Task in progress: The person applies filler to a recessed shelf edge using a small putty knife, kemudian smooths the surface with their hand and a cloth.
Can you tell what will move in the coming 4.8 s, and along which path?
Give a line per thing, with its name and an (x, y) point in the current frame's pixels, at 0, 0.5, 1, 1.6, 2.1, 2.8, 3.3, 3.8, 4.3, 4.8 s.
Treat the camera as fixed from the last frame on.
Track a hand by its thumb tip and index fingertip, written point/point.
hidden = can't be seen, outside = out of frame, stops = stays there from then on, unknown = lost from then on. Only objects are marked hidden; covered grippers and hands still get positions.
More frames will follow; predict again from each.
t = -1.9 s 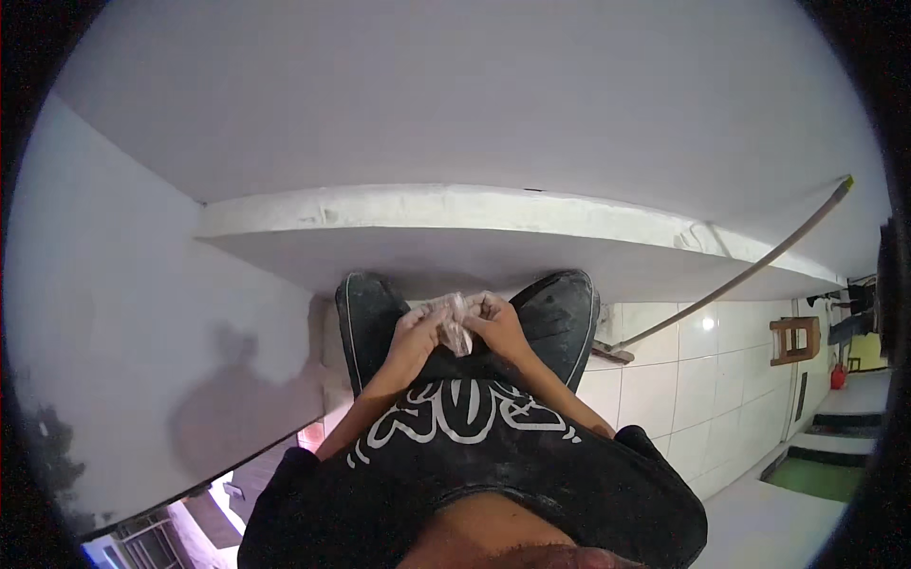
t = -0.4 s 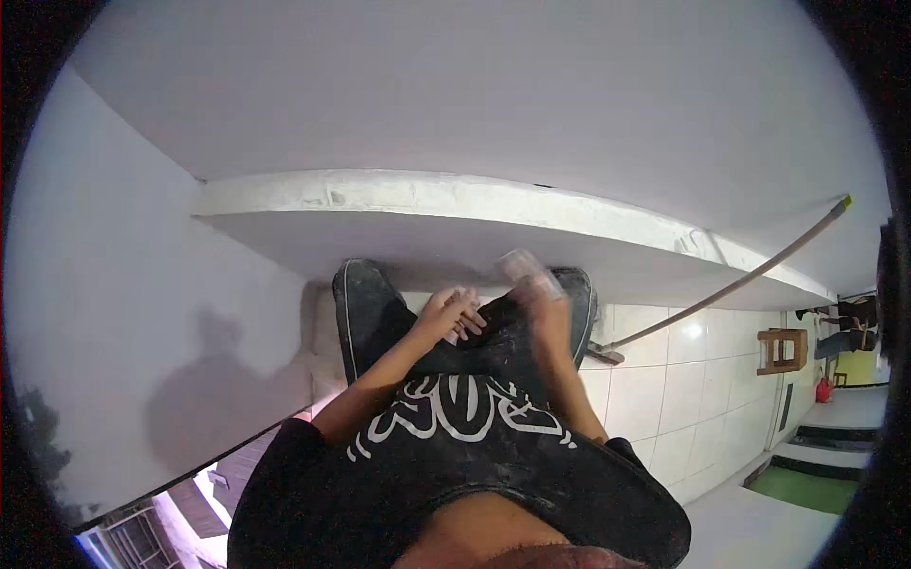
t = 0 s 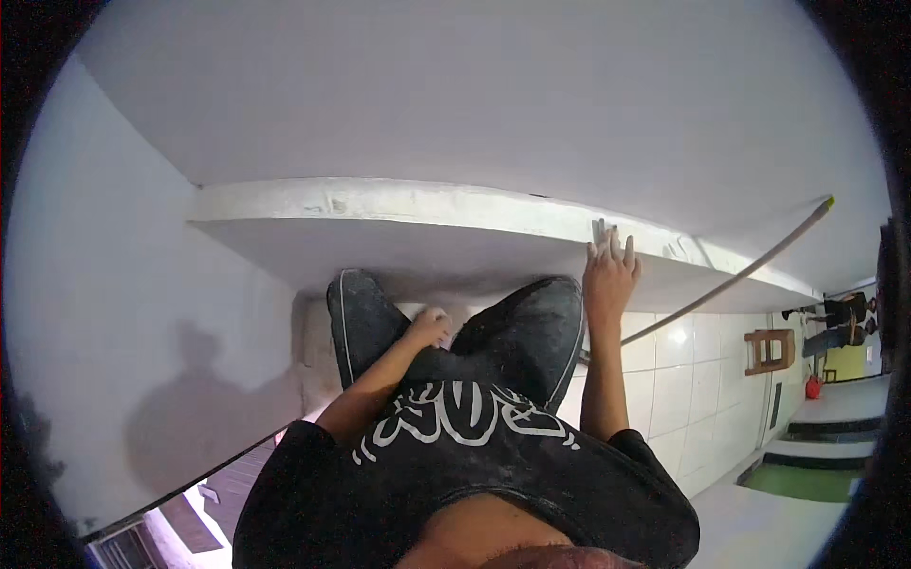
folded dusty sandpaper: (602, 233) (451, 205) (616, 231) (466, 221) (595, 235) (496, 227) (534, 226) (512, 234) (518, 222) (565, 233)
right hand: (593, 246)/(607, 224) (433, 225)/(450, 190) (612, 239)/(618, 220) (450, 244)/(466, 212) (586, 241)/(602, 222) (491, 246)/(501, 212) (520, 237)/(541, 206) (504, 250)/(514, 217) (506, 233)/(520, 206) (555, 241)/(568, 218)

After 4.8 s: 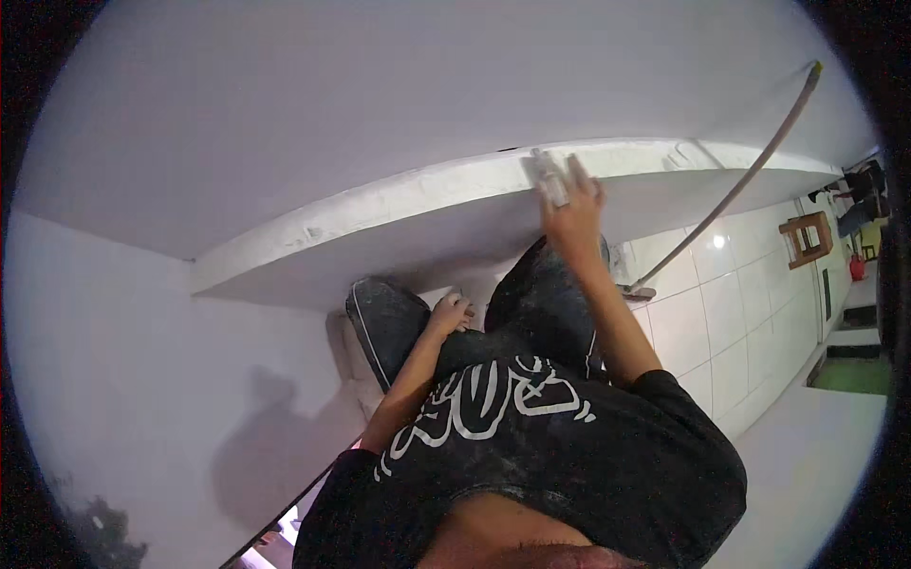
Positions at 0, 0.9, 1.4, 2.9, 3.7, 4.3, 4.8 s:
folded dusty sandpaper: (549, 176) (705, 151) (650, 146) (652, 152) (673, 149) (671, 153) (658, 163)
small pale sandpaper sheet: (460, 307) (443, 298) stops
right hand: (542, 188)/(548, 160) (699, 156)/(704, 141) (650, 155)/(645, 136) (655, 159)/(650, 143) (675, 153)/(671, 135) (671, 163)/(666, 141) (663, 176)/(664, 158)

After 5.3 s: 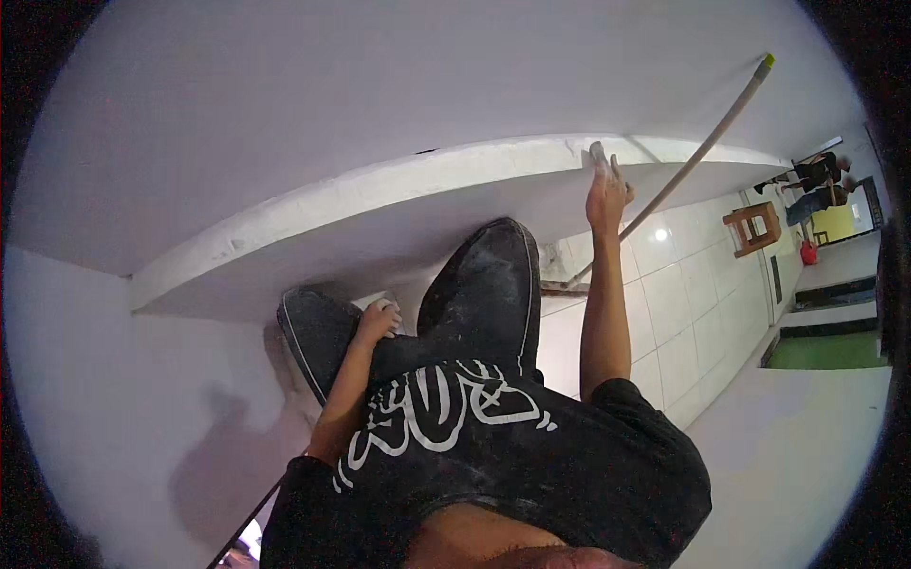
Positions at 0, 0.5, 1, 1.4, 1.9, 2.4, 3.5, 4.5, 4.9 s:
folded dusty sandpaper: (598, 158) (558, 180) (464, 185) (537, 160) (349, 212) (552, 172) (513, 170) (499, 179) (351, 210)
small pale sandpaper sheet: (382, 306) (387, 309) (388, 312) (390, 306) (400, 315) (395, 309) (405, 315) stops
right hand: (600, 168)/(603, 147) (544, 187)/(559, 160) (461, 196)/(461, 173) (524, 167)/(533, 146) (348, 226)/(346, 200) (538, 180)/(547, 158) (505, 178)/(518, 151) (490, 189)/(502, 162) (349, 230)/(346, 197)

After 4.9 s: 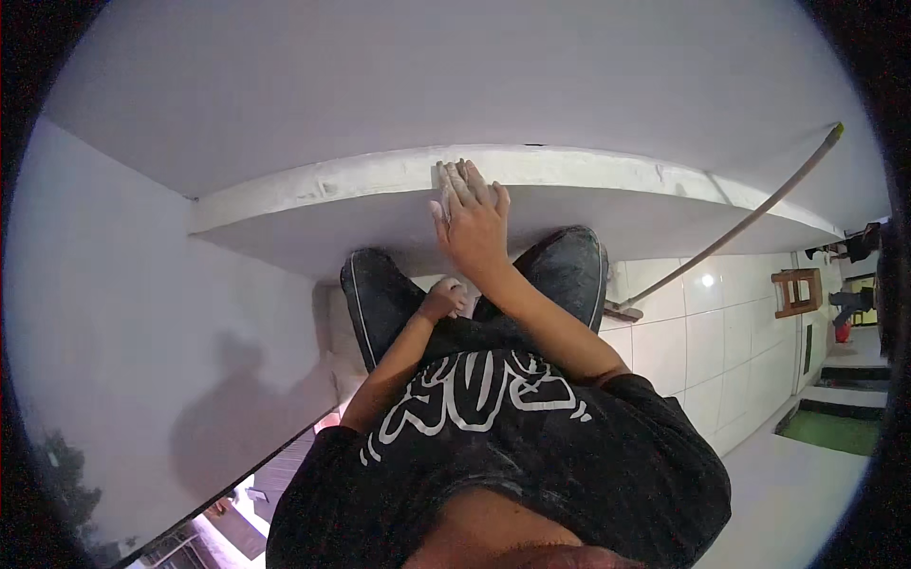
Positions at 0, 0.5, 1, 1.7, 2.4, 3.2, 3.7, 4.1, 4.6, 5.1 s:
folded dusty sandpaper: (448, 184) (606, 172) (486, 174) (490, 182) (507, 179) (494, 238) (479, 244) stops
left hand: (464, 286)/(464, 293) (464, 286)/(463, 293) (463, 285)/(463, 291) (466, 286)/(466, 294) (466, 284)/(465, 290) (482, 258)/(497, 260) (460, 258)/(473, 253) (458, 257)/(463, 260) (462, 258)/(474, 257) (473, 268)/(475, 264)
right hand: (442, 203)/(446, 170) (605, 181)/(609, 163) (477, 192)/(486, 157) (486, 193)/(492, 159) (497, 192)/(507, 158) (486, 253)/(491, 230) (471, 264)/(471, 246) (471, 263)/(471, 241) (477, 258)/(472, 252) (484, 251)/(469, 249)

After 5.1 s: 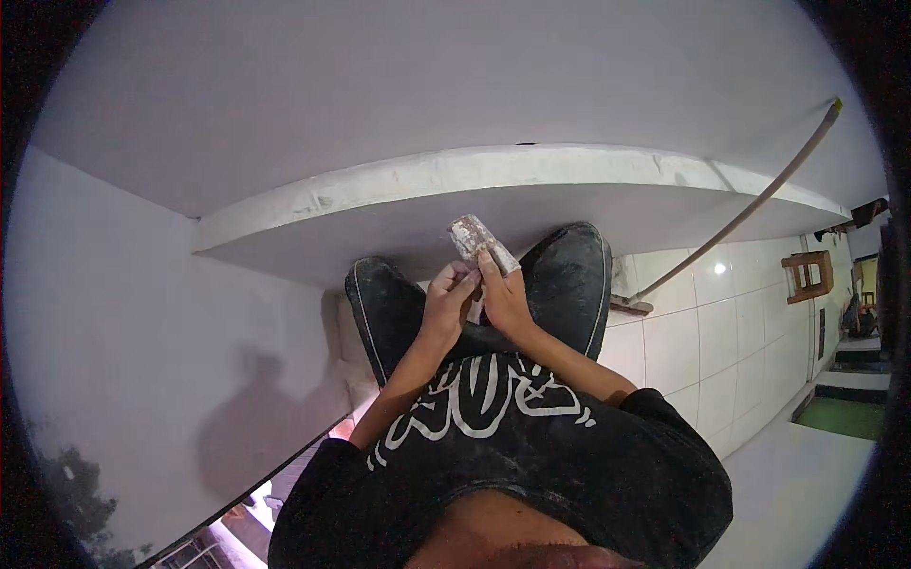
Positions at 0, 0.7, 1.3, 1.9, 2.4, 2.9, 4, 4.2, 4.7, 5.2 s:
folded dusty sandpaper: (483, 245) (485, 241) (561, 180) (489, 184) (575, 182) (510, 178) (421, 191) (458, 184) (551, 168) (528, 169)
small pale sandpaper sheet: (474, 307) (477, 304) (445, 294) (463, 294) stops
left hand: (474, 271)/(477, 267) (477, 258)/(475, 257) (452, 283)/(448, 283) (466, 287)/(465, 292) (471, 293)/(468, 294) (463, 293)/(458, 295) (472, 297)/(469, 297) (469, 295)/(466, 301) (476, 292)/(471, 296) (475, 288)/(470, 296)
right hand: (483, 254)/(470, 253) (480, 252)/(471, 242) (554, 197)/(555, 185) (494, 213)/(490, 173) (577, 216)/(580, 178) (514, 206)/(512, 169) (423, 215)/(424, 179) (465, 210)/(467, 184) (544, 186)/(556, 173) (532, 189)/(534, 160)

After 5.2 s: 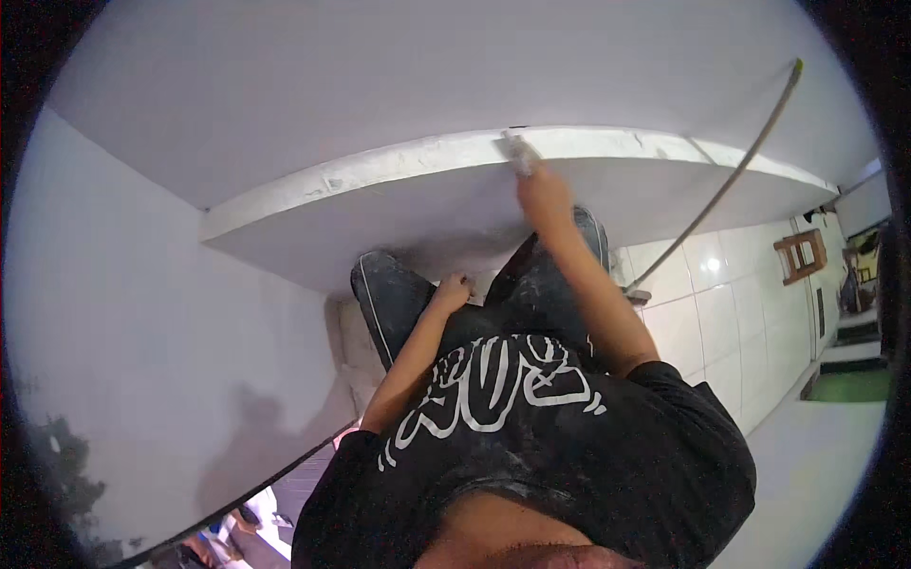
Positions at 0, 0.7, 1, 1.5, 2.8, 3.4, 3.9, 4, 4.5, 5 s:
folded dusty sandpaper: (517, 152) (433, 156) (534, 152) (480, 156) (471, 168) (478, 162) (551, 161) (557, 159) (450, 165) (558, 157)
small pale sandpaper sheet: (467, 287) (465, 281) (466, 287) (463, 291) (460, 293) (459, 291) (461, 291) (464, 291) (447, 292) (464, 294)
left hand: (474, 279)/(469, 287) (473, 277)/(471, 284) (474, 283)/(470, 291) (469, 287)/(465, 295) (465, 292)/(462, 297) (466, 291)/(463, 295) (467, 291)/(463, 295) (469, 293)/(465, 297) (450, 294)/(451, 300) (468, 291)/(463, 293)
right hand: (521, 170)/(521, 145) (429, 178)/(432, 142) (535, 167)/(541, 146) (478, 165)/(483, 144) (473, 176)/(482, 178) (478, 173)/(478, 149) (547, 171)/(548, 154) (553, 166)/(554, 148) (450, 178)/(450, 152) (551, 161)/(554, 147)

